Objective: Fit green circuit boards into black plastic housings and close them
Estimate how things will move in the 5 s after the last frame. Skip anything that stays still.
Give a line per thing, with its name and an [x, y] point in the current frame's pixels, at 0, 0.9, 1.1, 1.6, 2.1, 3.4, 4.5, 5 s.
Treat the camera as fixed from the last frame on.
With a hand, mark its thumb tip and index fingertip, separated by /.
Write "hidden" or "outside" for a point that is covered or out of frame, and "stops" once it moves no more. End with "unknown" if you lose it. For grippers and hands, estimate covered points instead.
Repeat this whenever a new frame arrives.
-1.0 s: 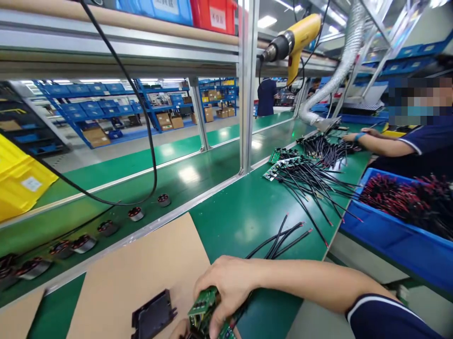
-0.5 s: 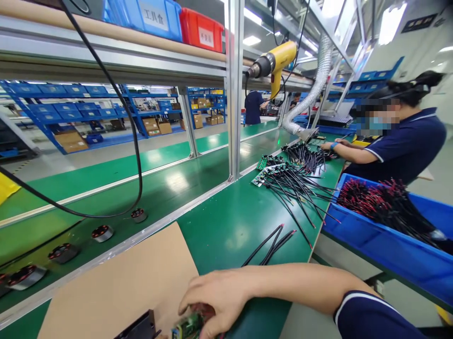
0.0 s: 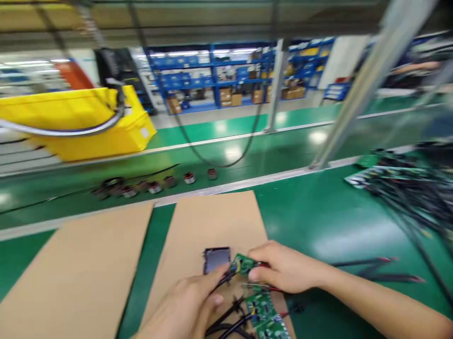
green circuit board with black cables: [244, 265] [207, 261] [212, 263] [214, 268] [215, 267] [217, 267] [225, 262] [225, 260]
black plastic housing: [217, 260] [217, 260] [215, 269] [216, 273] [217, 271] [220, 270] [224, 261] [223, 262]
left hand: [211, 300]/[230, 270] [203, 262]/[206, 248] [203, 285]/[210, 250] [212, 283]/[214, 255] [198, 272]/[199, 281] [202, 265]/[204, 270] [215, 280]/[224, 277] [212, 283]/[221, 285]
right hand: [251, 280]/[264, 281] [220, 267]/[215, 263] [224, 265]/[218, 262] [226, 259]/[222, 261] [224, 263]/[224, 264] [210, 263]/[215, 257] [244, 256]/[237, 265] [245, 258]/[242, 266]

